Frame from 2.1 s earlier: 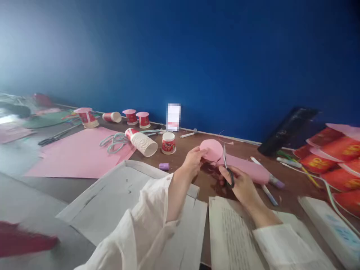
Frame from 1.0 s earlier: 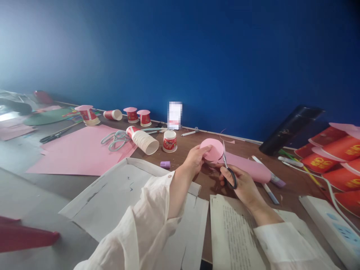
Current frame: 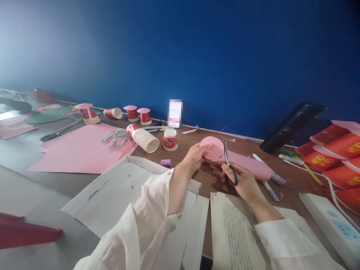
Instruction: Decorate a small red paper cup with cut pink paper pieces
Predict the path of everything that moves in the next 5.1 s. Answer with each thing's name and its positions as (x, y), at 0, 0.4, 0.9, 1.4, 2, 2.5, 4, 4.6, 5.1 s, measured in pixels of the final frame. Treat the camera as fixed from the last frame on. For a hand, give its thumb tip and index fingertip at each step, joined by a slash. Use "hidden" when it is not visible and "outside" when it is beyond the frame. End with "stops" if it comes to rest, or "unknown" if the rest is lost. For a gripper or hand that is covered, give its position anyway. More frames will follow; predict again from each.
right hand: (221, 165)/(221, 173) (220, 165)/(217, 167) stops

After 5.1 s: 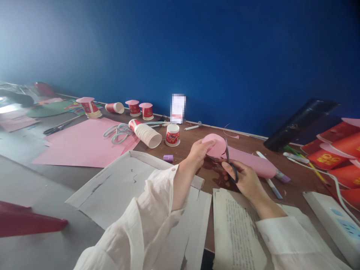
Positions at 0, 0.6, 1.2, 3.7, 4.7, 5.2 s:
black-handled scissors: (229, 160) (229, 161) (229, 161) (222, 165) (232, 161) (233, 160)
right hand: (222, 162)/(218, 163) (222, 161)/(219, 163) (222, 161)/(219, 163) (215, 170)/(213, 167) (224, 161)/(221, 159) (225, 160)/(223, 164)

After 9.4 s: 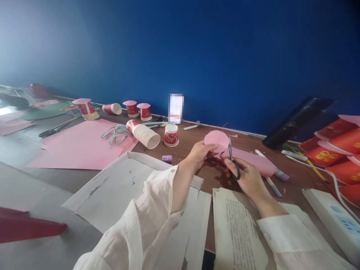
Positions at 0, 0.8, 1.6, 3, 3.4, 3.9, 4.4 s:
right hand: (224, 159)/(222, 162) (225, 159)/(222, 163) (225, 158)/(226, 169) stops

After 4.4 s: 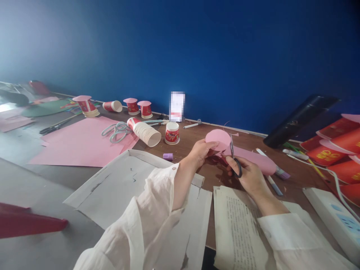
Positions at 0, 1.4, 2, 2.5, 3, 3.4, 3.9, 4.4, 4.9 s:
pink paper circle: (218, 140) (218, 140) (218, 139) (219, 139) (220, 139) (219, 140) (215, 144) (206, 143) (210, 149)
black-handled scissors: (233, 157) (233, 157) (233, 157) (233, 157) (233, 157) (234, 157) (235, 157) (225, 163) (241, 155)
left hand: (221, 142)/(217, 142) (224, 141)/(216, 143) (223, 141)/(216, 143) (221, 142)/(217, 141) (221, 142)/(218, 141) (220, 143)/(217, 142) (216, 140)/(214, 140) (205, 141)/(199, 135) (210, 148)/(209, 141)
right hand: (226, 157)/(227, 167) (226, 157)/(227, 168) (225, 157)/(227, 167) (226, 157)/(225, 165) (226, 157)/(225, 166) (227, 156)/(225, 162) (227, 156)/(226, 162) (220, 163)/(220, 162) (233, 157)/(240, 157)

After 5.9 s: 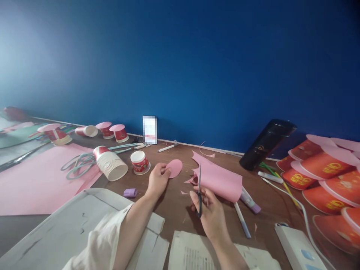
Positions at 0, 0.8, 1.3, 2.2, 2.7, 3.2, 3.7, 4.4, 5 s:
pink paper circle: (174, 169) (177, 162) (186, 169) (185, 170) (184, 171) (184, 172) (174, 165) (177, 167) (180, 168)
black-handled scissors: (200, 192) (188, 200) (188, 199) (188, 197) (188, 198) (188, 199) (194, 202) (193, 194) (192, 194)
purple glue stick: (250, 201) (250, 201) (250, 201) (250, 201) (250, 201) (250, 201) (250, 201) (250, 201) (244, 193)
left hand: (170, 169)/(169, 168) (174, 168)/(174, 170) (183, 174)/(180, 178) (183, 175)/(179, 180) (184, 175)/(180, 180) (181, 174)/(178, 179) (172, 167)/(170, 171) (174, 168)/(172, 173) (175, 170)/(174, 172)
right hand: (191, 193)/(192, 191) (180, 200)/(183, 198) (179, 201)/(183, 196) (180, 201)/(184, 199) (180, 201)/(184, 199) (179, 200)/(183, 200) (191, 204)/(198, 197) (199, 200)/(197, 195) (247, 201)/(249, 195)

